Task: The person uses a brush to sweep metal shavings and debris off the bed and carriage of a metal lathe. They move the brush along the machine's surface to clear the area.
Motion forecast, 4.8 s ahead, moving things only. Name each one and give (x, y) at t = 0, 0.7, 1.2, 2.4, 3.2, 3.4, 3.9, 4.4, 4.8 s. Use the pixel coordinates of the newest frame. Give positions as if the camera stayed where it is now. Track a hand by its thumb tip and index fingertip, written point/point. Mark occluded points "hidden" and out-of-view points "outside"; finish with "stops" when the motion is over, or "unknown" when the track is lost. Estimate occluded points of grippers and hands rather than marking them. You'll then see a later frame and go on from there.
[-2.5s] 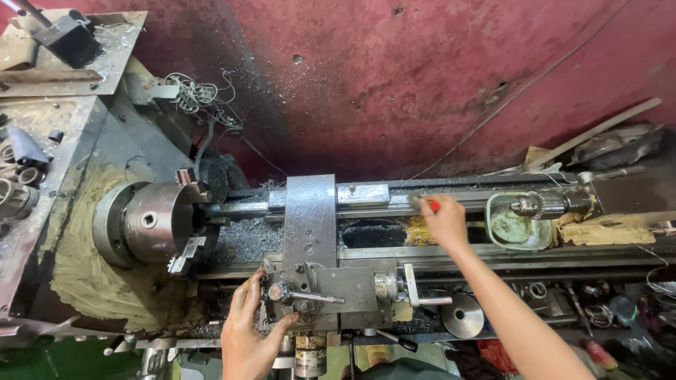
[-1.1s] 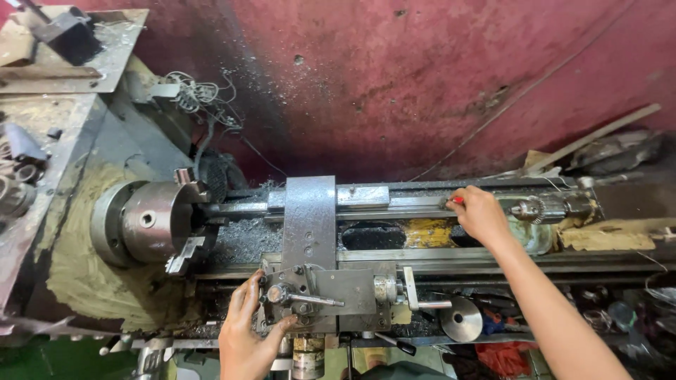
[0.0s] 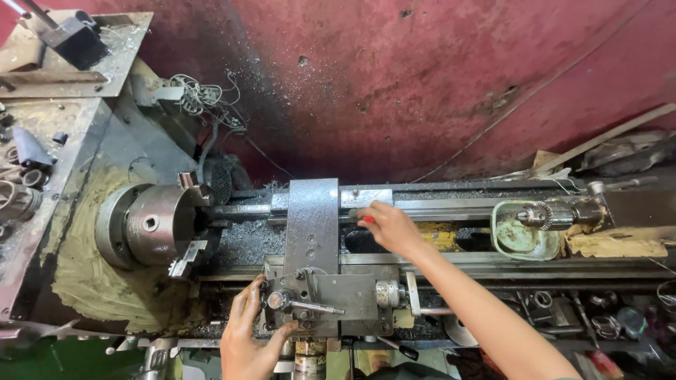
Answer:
red-handled paintbrush: (362, 216) (463, 204) (421, 194) (436, 230) (395, 247) (392, 236) (360, 236) (473, 248) (432, 243)
right hand: (360, 222)/(359, 217) (460, 207)/(463, 204) (420, 190)/(419, 192) (431, 230)/(430, 234) (390, 254)/(402, 256) (383, 241)/(391, 244) (353, 240)/(354, 244) (464, 251)/(471, 250) (423, 248)/(429, 248)

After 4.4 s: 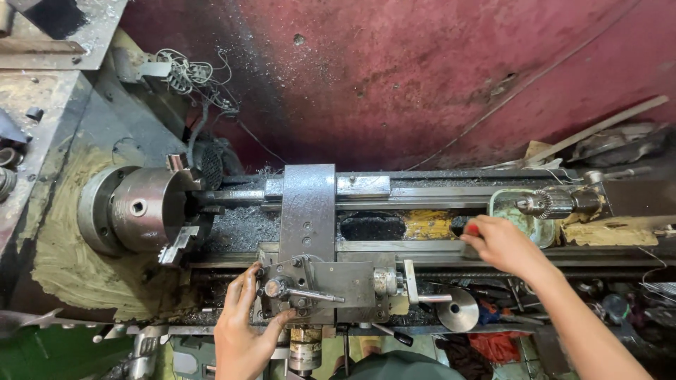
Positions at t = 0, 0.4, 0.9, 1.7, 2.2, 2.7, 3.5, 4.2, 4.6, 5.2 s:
red-handled paintbrush: (471, 235) (430, 231) (367, 226) (483, 228) (410, 236) (362, 226) (464, 245) (387, 230) (495, 243) (374, 232)
right hand: (462, 238)/(469, 238) (421, 235)/(427, 236) (361, 234)/(376, 235) (479, 226)/(479, 225) (400, 235)/(403, 233) (354, 225)/(352, 226) (460, 243)/(457, 239) (382, 228)/(380, 230) (494, 241)/(492, 236) (369, 236)/(366, 235)

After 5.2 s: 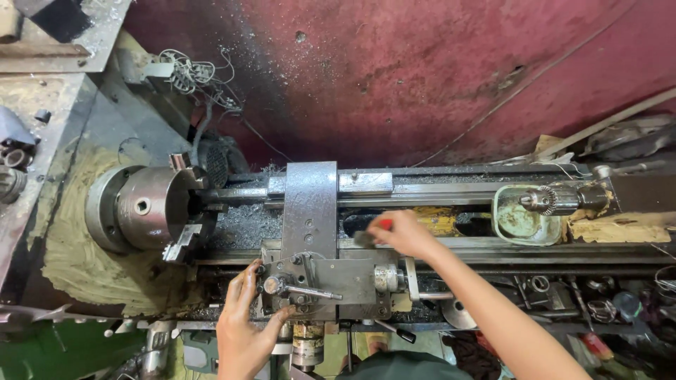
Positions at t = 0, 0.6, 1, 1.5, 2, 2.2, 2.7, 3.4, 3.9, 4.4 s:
red-handled paintbrush: (376, 229) (400, 230) (396, 257) (399, 259) (402, 247) (381, 271) (374, 248) (358, 263) (361, 284) (358, 283)
right hand: (371, 233)/(367, 232) (395, 227)/(394, 228) (393, 255)/(388, 256) (401, 254)/(397, 254) (404, 244)/(402, 243) (384, 266)/(379, 268) (374, 245)/(372, 243) (357, 256)/(351, 265) (352, 283)/(348, 282) (351, 282)/(347, 282)

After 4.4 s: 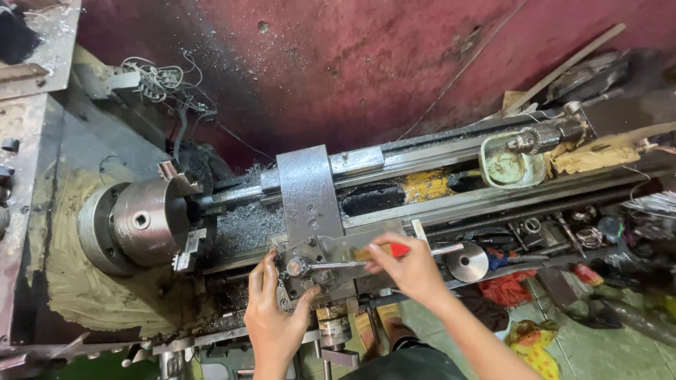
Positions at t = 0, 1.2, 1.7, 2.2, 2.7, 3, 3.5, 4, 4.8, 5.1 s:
red-handled paintbrush: (376, 251) (418, 291) (409, 288) (431, 274) (423, 281) (390, 295) (392, 323) (328, 333) (319, 329) (360, 317)
left hand: (315, 287)/(274, 251) (316, 286)/(274, 252) (314, 286)/(271, 254) (316, 288)/(273, 253) (315, 288)/(273, 252) (316, 288)/(273, 251) (316, 290)/(272, 252) (330, 350)/(315, 336) (331, 365)/(324, 353) (328, 371)/(325, 356)
right hand: (370, 252)/(365, 253) (428, 287)/(420, 287) (413, 283)/(409, 287) (431, 265)/(428, 263) (422, 278)/(416, 271) (386, 292)/(382, 288) (385, 321)/(384, 323) (329, 344)/(327, 333) (317, 342)/(313, 335) (356, 323)/(359, 316)

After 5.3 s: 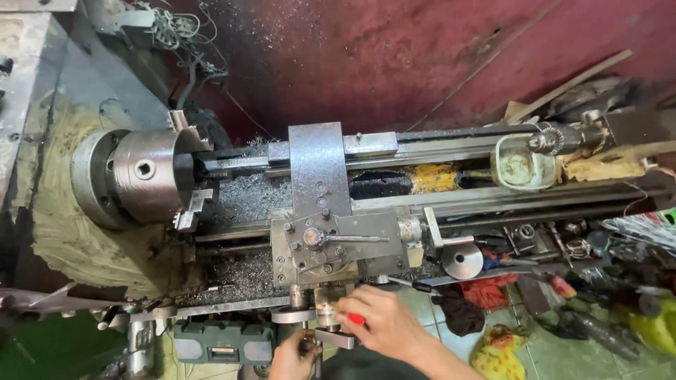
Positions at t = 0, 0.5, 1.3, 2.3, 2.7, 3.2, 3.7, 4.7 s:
red-handled paintbrush: (344, 311) (364, 292) (335, 306) (357, 298) (332, 308) (353, 302) (339, 298) (360, 311)
left hand: (318, 350)/(316, 337) (319, 355)/(310, 348) (329, 361)/(313, 353) (327, 358)/(310, 353) (325, 358)/(312, 351) (323, 354)/(314, 351) (324, 351)/(317, 349) (320, 360)/(314, 352)
right hand: (336, 317)/(338, 311) (361, 298)/(361, 294) (330, 313)/(331, 305) (352, 301)/(357, 299) (325, 313)/(329, 305) (347, 307)/(349, 301) (333, 302)/(337, 301) (357, 313)/(357, 309)

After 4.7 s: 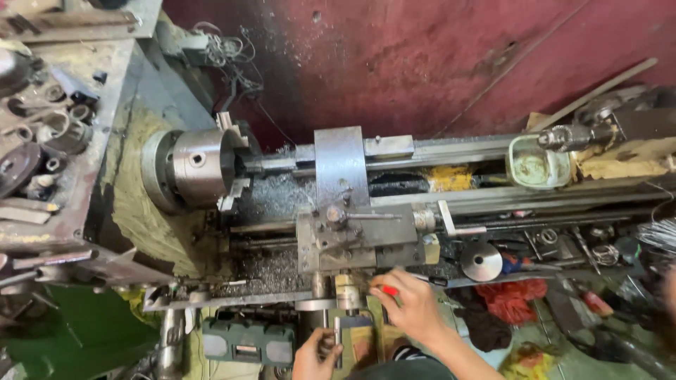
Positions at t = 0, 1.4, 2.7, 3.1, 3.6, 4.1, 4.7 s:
red-handled paintbrush: (376, 287) (373, 293) (369, 298) (384, 287) (364, 293) (361, 299) (355, 290)
right hand: (373, 288)/(374, 287) (371, 295)/(367, 292) (365, 301)/(362, 295) (383, 292)/(380, 285) (361, 297)/(357, 293) (359, 306)/(355, 301) (351, 295)/(349, 290)

